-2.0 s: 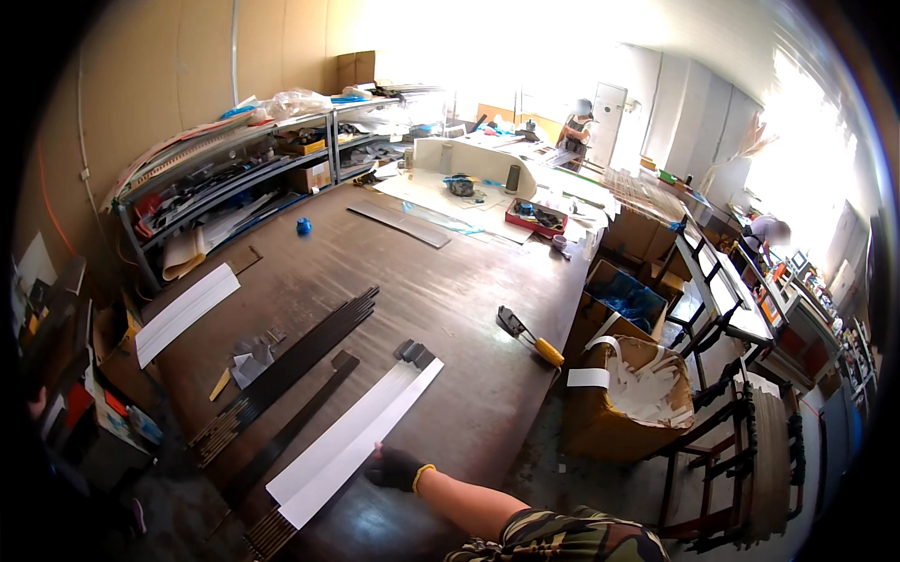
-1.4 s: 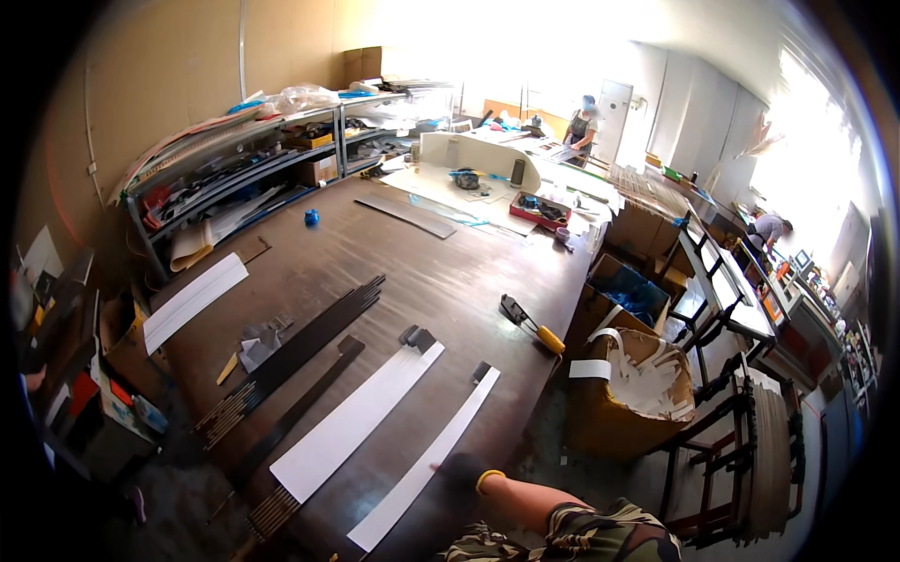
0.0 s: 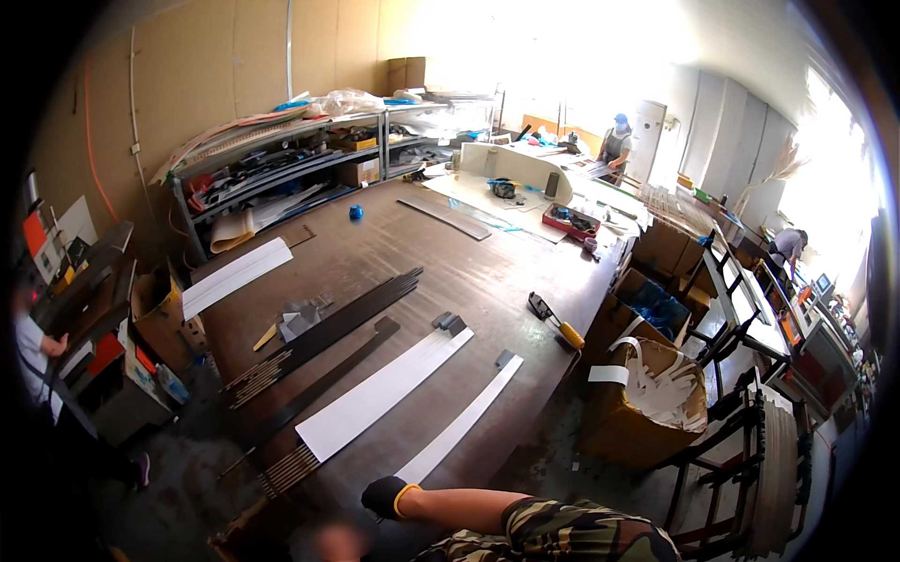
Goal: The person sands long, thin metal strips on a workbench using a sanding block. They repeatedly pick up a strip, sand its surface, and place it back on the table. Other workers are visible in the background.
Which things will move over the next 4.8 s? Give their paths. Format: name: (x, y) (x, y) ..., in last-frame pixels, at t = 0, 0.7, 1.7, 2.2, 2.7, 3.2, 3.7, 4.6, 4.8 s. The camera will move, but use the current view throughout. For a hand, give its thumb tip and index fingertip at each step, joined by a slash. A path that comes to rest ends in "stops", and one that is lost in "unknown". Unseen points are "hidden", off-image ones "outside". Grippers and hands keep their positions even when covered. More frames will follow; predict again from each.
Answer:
long black strip with rod: (457, 431) (453, 435) (424, 460) (430, 451) (434, 448) (445, 438) stops
yellow-handled sealing iron: (555, 320) (555, 320) (555, 320) (556, 319) (530, 405) (407, 532) (558, 347) (550, 361) (553, 355)
white backing paper strip: (457, 431) (453, 435) (759, 265) hidden hidden hidden hidden hidden hidden
left hand: (361, 539)/(352, 539) (364, 540)/(355, 541) outside/(330, 555) outside (344, 554)/(343, 549) (345, 540)/(347, 539) (342, 551)/(341, 549) stops
right hand: (382, 506)/(382, 505) (378, 510)/(381, 508) (719, 342)/(727, 341) (552, 336)/(563, 329) (545, 417)/(550, 413) (428, 537)/(430, 523) (561, 359)/(569, 362) (553, 376)/(562, 378) (554, 368)/(564, 374)

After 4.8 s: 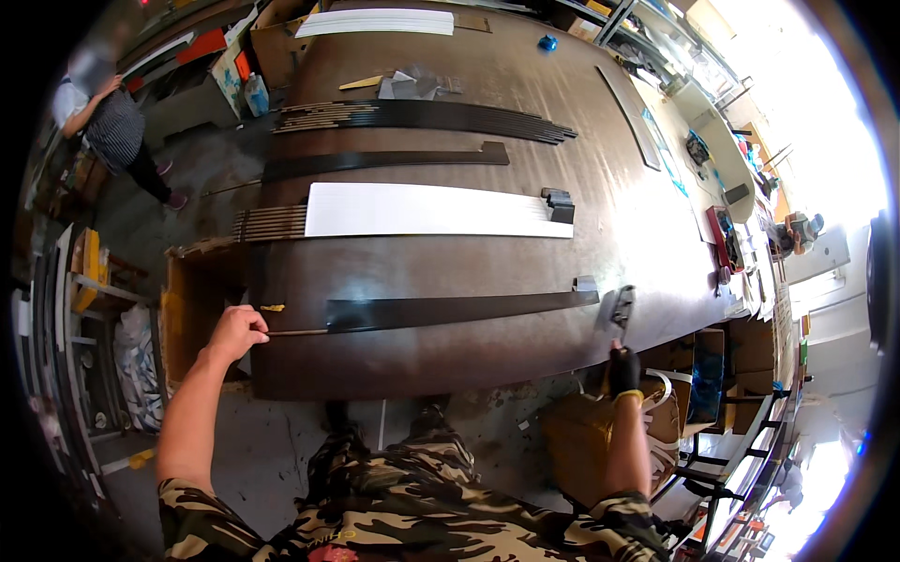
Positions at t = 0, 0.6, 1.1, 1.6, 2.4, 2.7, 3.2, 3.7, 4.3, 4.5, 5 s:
long black strip with rod: (458, 309) (454, 311) (454, 310) (458, 316) (463, 306) (461, 300) (466, 313) (443, 205) (382, 176) (392, 166) (392, 166)
yellow-handled sealing iron: (619, 334) (516, 350) (477, 348) (553, 343) (645, 315) stops
left hand: (263, 342)/(260, 332) (267, 345)/(262, 332) (273, 343)/(267, 329) (266, 349)/(258, 335) (260, 333)/(259, 333) (266, 328)/(267, 328) (311, 332)/(308, 330) (266, 211)/(270, 209) (236, 196)/(241, 185) (238, 201)/(236, 199) (244, 240)/(251, 252)
right hand: (604, 342)/(605, 355) (512, 371)/(524, 372) (473, 369)/(483, 374) (550, 361)/(556, 369) (457, 334)/(501, 302) (277, 373)/(285, 325) (490, 334)/(489, 331) (516, 195)/(492, 189) (442, 252)/(443, 253) (437, 317)/(454, 305) (412, 289)/(422, 291)

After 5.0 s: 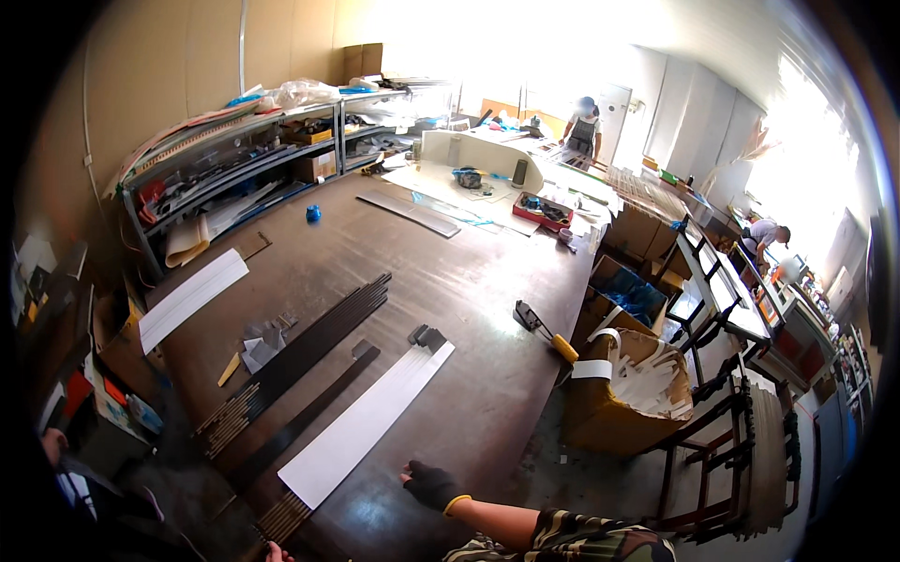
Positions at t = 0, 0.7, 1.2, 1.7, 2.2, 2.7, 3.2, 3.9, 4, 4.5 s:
long black strip with rod: hidden (431, 460) (446, 464) (445, 463) (456, 453) (454, 455) (439, 456) (425, 473) (434, 469) (450, 458)
yellow-handled sealing iron: (544, 330) (544, 330) (544, 330) (544, 330) (544, 330) (544, 330) (544, 330) (544, 330) (544, 330) (546, 366)
white backing paper strip: hidden (431, 460) (446, 464) (445, 463) (455, 450) (453, 452) (515, 391) hidden hidden hidden
left hand: (268, 543)/(281, 547) outside outside outside outside outside outside outside outside outside
right hand: (403, 476)/(409, 470) (420, 471)/(426, 468) (433, 484)/(435, 447) outside (388, 541)/(385, 538) (389, 533)/(388, 532) (588, 363)/(589, 368) (592, 364)/(601, 349) (556, 344)/(569, 323) (549, 384)/(555, 373)

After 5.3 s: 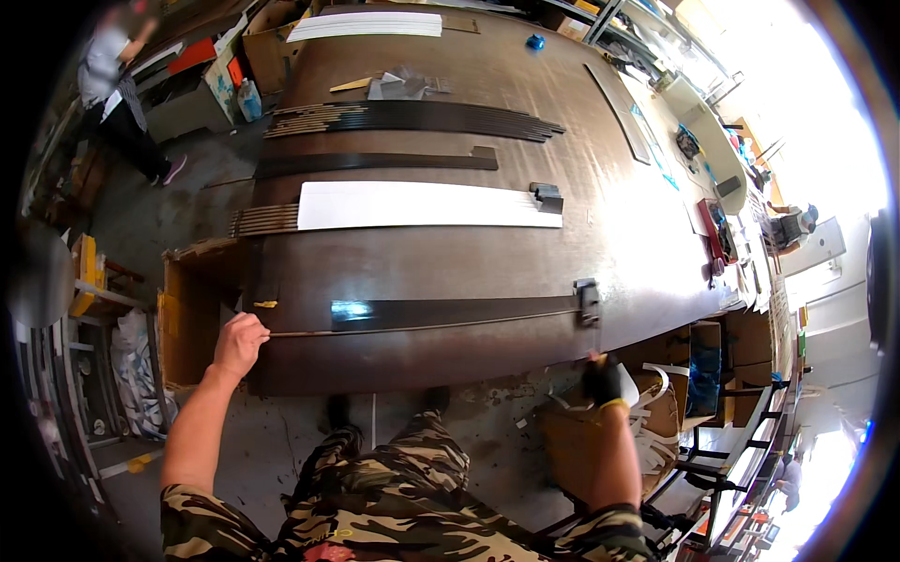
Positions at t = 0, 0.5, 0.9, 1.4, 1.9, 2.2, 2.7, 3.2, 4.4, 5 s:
yellow-handled sealing iron: (593, 337) (387, 362) (588, 343) (365, 368) (637, 337) (465, 351) (589, 339) (338, 375) (651, 308) (651, 308)
left hand: (265, 337)/(263, 335) (281, 330)/(279, 325) (274, 339)/(272, 331) (279, 337)/(275, 324) (278, 339)/(273, 325) (278, 342)/(276, 328) (277, 341)/(271, 330) (271, 327)/(277, 321) (269, 325)/(271, 326) (316, 327)/(311, 321)
right hand: (585, 353)/(594, 358) (395, 389)/(410, 378) (583, 360)/(587, 369) (376, 386)/(387, 373) (629, 337)/(629, 356) (465, 381)/(480, 366) (578, 354)/(580, 362) (371, 397)/(380, 384) (335, 351)/(338, 314) (481, 326)/(497, 331)

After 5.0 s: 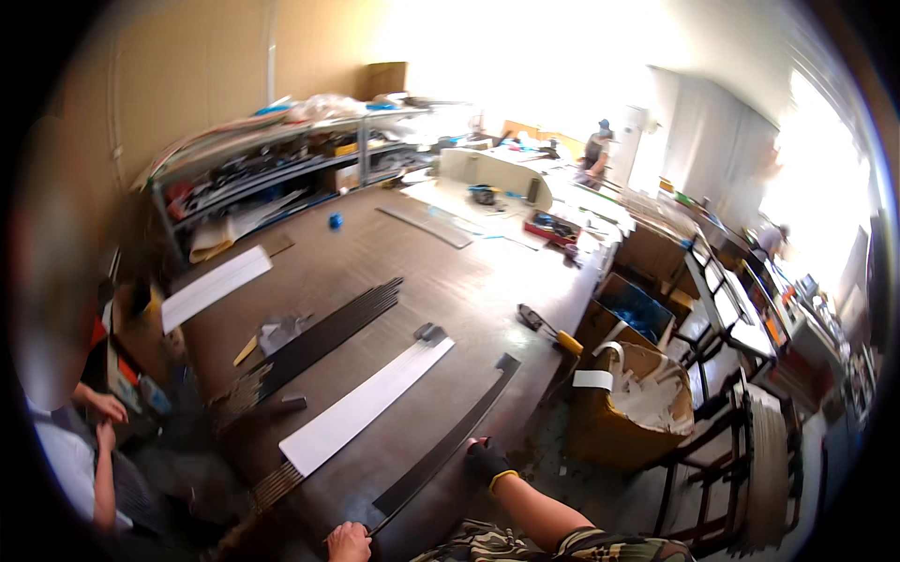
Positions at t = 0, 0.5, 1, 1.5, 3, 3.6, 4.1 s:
long black strip with rod: (453, 441) (391, 419) (320, 402) (307, 393) stops
long black strip with rod: hidden hidden hidden hidden hidden (413, 444) (458, 457)
stack of white-backed strips with rods: (368, 403) (368, 403) (368, 403) (368, 403) (406, 438) (399, 428) (399, 428)
white backing paper strip: hidden hidden hidden hidden hidden (413, 444) (459, 457)
left hand: (369, 536)/(362, 535) (290, 517)/(290, 512) (218, 483)/(218, 478) (236, 488)/(242, 502) (257, 523)/(275, 534) (271, 547)/(288, 559) outside
right hand: (465, 448)/(478, 441) (419, 374)/(405, 383) (347, 411)/(346, 420) (344, 465)/(340, 462) (364, 459)/(369, 448) (420, 429)/(419, 434) (472, 444)/(489, 453)

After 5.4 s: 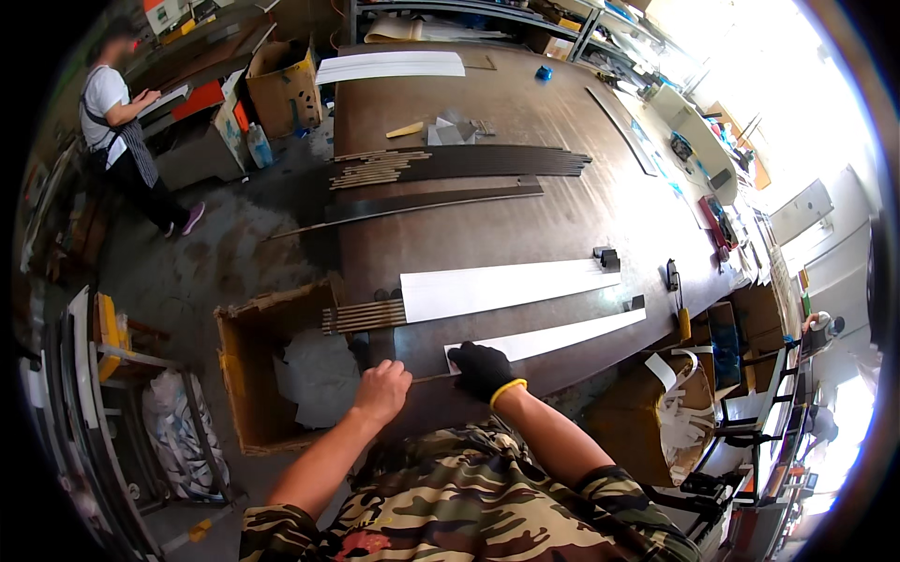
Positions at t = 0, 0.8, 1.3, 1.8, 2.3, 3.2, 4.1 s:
long black strip with rod: (548, 341) (565, 331) (548, 313) (486, 329) (534, 339) stops
yellow-handled sealing iron: (678, 299) (678, 299) (678, 299) (678, 299) (667, 311) (556, 380) (506, 390)
white backing paper strip: (548, 341) (564, 331) (797, 419) (708, 440) hidden hidden hidden
left hand: (406, 382)/(402, 386) (392, 375)/(388, 371) (411, 356)/(409, 350) (371, 394)/(358, 384) (389, 408)/(380, 394) (366, 385)/(362, 381) (362, 388)/(357, 380)
right hand: (455, 378)/(458, 364) (471, 346)/(474, 342) (811, 450)/(810, 452) (683, 419)/(690, 418) (659, 332)/(663, 330) (557, 405)/(564, 399) (506, 415)/(515, 398)

